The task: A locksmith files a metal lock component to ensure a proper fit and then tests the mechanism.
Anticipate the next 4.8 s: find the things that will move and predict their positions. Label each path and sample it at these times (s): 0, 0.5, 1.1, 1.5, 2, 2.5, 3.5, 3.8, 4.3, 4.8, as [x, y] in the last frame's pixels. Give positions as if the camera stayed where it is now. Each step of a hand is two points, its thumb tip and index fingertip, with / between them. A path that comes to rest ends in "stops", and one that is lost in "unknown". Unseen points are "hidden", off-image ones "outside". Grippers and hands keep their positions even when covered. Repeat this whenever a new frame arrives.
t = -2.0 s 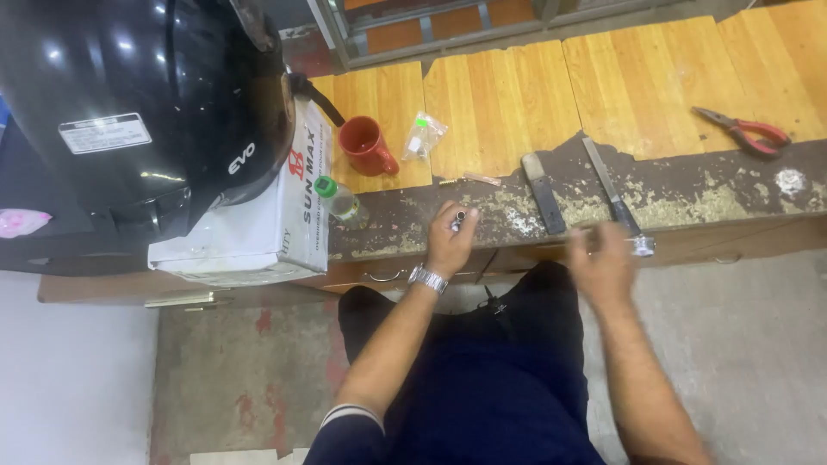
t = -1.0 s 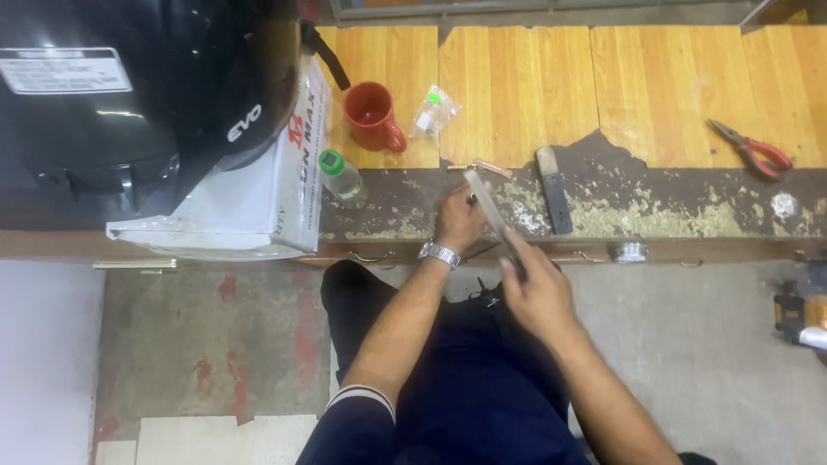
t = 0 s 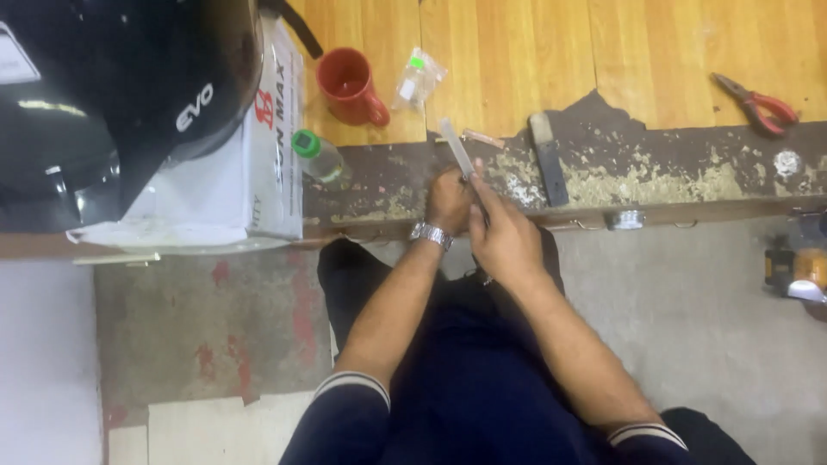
flat metal file with black handle: [468, 172] [480, 197] [479, 178] [469, 170] [488, 199] [492, 182] [472, 187] [486, 136] [489, 212] [478, 171]
right hand: [474, 209]/[472, 179] [486, 242]/[484, 210] [484, 214]/[480, 183] [473, 205]/[472, 174] [494, 246]/[492, 209] [497, 222]/[493, 189] [479, 231]/[476, 195] [488, 175]/[485, 143] [493, 256]/[493, 224] [478, 207]/[478, 179]

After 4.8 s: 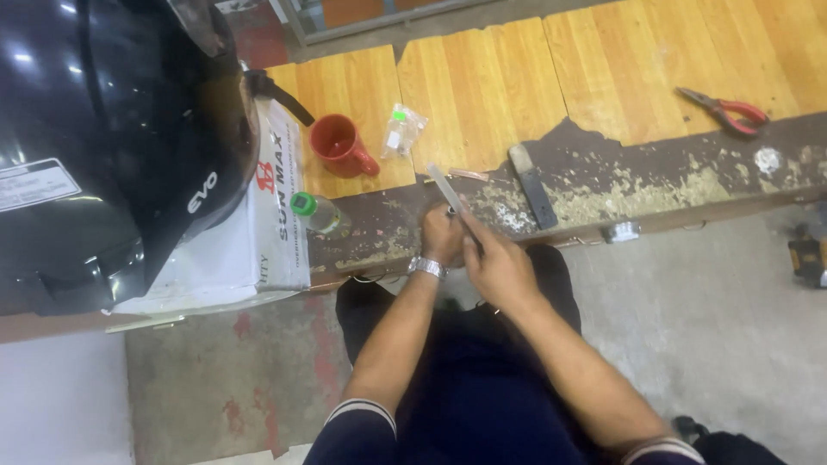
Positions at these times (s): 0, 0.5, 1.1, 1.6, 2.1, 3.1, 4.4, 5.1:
flat metal file with black handle: [460, 209] [489, 181] [493, 204] [490, 205] [491, 215] [461, 232] [454, 207] [450, 200]
small metal lock tube: [451, 213] [451, 197] [448, 186] [447, 184] [445, 182] hidden [448, 215] [449, 216]
left hand: [470, 203]/[466, 221] [462, 189]/[466, 206] [459, 188]/[466, 202] [457, 189]/[466, 203] [456, 188]/[464, 204] [462, 197]/[469, 222] [464, 204]/[464, 222] [464, 212]/[459, 227]
right hand: [466, 242]/[463, 215] [498, 213]/[490, 179] [501, 236]/[498, 204] [501, 236]/[504, 213] [502, 251]/[504, 218] [474, 274]/[469, 242] [464, 242]/[461, 214] [457, 233]/[454, 208]

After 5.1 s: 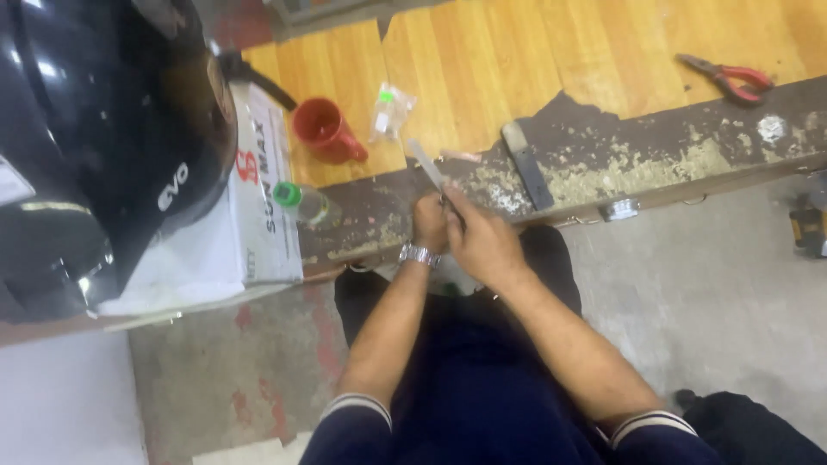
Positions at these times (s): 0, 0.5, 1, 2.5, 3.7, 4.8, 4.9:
flat metal file with black handle: [441, 182] [443, 184] [464, 217] [469, 198] [467, 186] [480, 222] [464, 197]
small metal lock tube: [441, 199] [443, 199] [444, 197] [442, 196] [414, 196] [419, 199] [425, 203]
left hand: [457, 194]/[452, 210] [462, 187]/[456, 207] [461, 185]/[463, 204] [457, 187]/[459, 201] [436, 187]/[433, 208] [440, 190]/[439, 198] [435, 194]/[435, 202]
right hand: [449, 217]/[445, 190] [455, 222]/[451, 195] [478, 260]/[472, 227] [481, 238]/[477, 210] [467, 218]/[460, 188] [482, 257]/[477, 225] [467, 233]/[461, 201]

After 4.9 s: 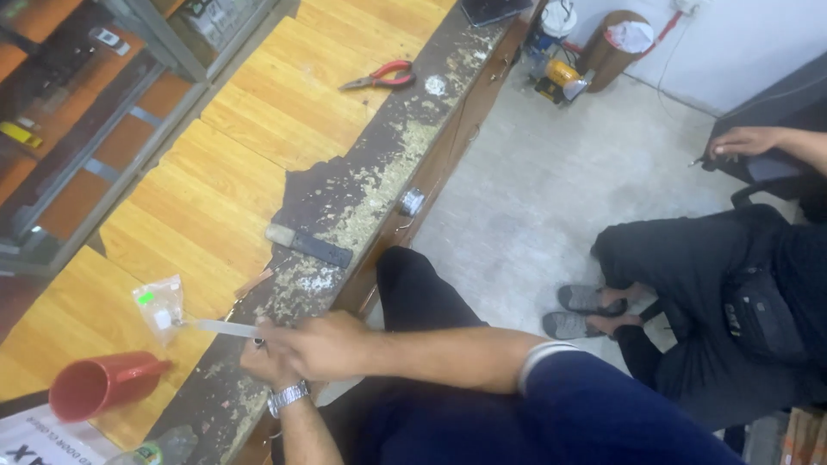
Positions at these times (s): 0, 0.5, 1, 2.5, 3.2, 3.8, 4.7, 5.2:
flat metal file with black handle: [256, 332] [229, 324] [236, 339] [265, 330] [265, 356] [286, 369] [274, 329] [253, 370]
small metal lock tube: [260, 342] [256, 344] [258, 336] [311, 389] [322, 407] [322, 416] [270, 368] [267, 348]
left hand: [260, 329]/[270, 331] [271, 313]/[281, 317] [260, 324]/[275, 334] [331, 376]/[325, 380] [345, 389]/[333, 400] [343, 398]/[335, 410] [292, 355]/[297, 367] [278, 334]/[280, 338]
right hand: [283, 356]/[260, 334] [257, 352]/[235, 330] [271, 354]/[246, 338] [289, 370]/[289, 363] [302, 382]/[298, 375] [312, 380]/[322, 369] [309, 347]/[284, 312] [292, 380]/[257, 369]

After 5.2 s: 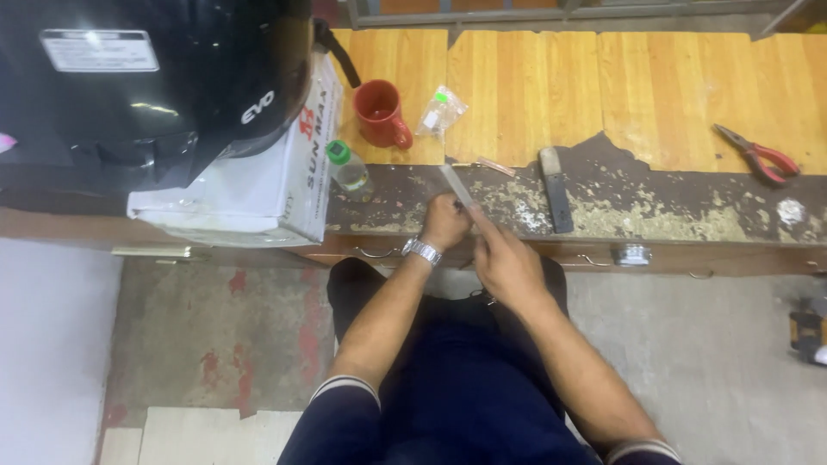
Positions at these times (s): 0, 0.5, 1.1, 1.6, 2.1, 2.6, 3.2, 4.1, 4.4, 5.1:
flat metal file with black handle: [470, 208] [465, 184] [472, 208] [462, 190] [475, 217] [469, 197] [462, 180] [456, 186] [461, 198] [474, 199]
right hand: [479, 243]/[471, 211] [473, 220]/[464, 190] [484, 245]/[476, 211] [466, 223]/[462, 197] [488, 261]/[478, 226] [474, 232]/[469, 200] [471, 217]/[462, 184] [464, 219]/[454, 190] [467, 233]/[461, 207] [485, 240]/[477, 206]

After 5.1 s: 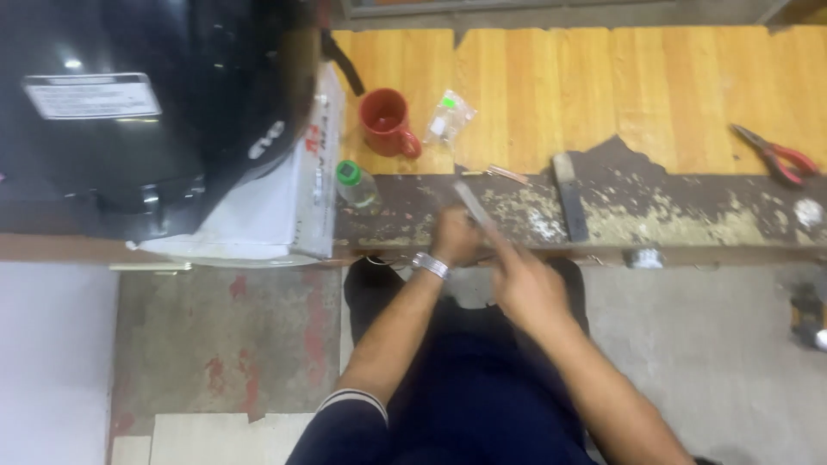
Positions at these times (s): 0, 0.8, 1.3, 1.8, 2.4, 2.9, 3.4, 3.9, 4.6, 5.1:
flat metal file with black handle: [486, 222] [476, 221] [515, 221] [481, 221] [475, 233] [467, 204] [477, 229] [470, 214] [468, 203] [489, 217]
left hand: [488, 222]/[481, 234] [471, 218]/[468, 233] [480, 208]/[488, 204] [485, 205]/[485, 212] [480, 202]/[479, 221] [479, 205]/[473, 221] [477, 207]/[475, 222] [477, 207]/[474, 222] [471, 215]/[468, 225] [471, 214]/[472, 225]
right hand: [500, 265]/[490, 229] [482, 251]/[476, 221] [522, 258]/[521, 220] [492, 259]/[484, 230] [488, 268]/[478, 239] [475, 236]/[465, 206] [488, 270]/[481, 237] [477, 248]/[470, 219] [471, 232]/[466, 209] [501, 256]/[491, 222]

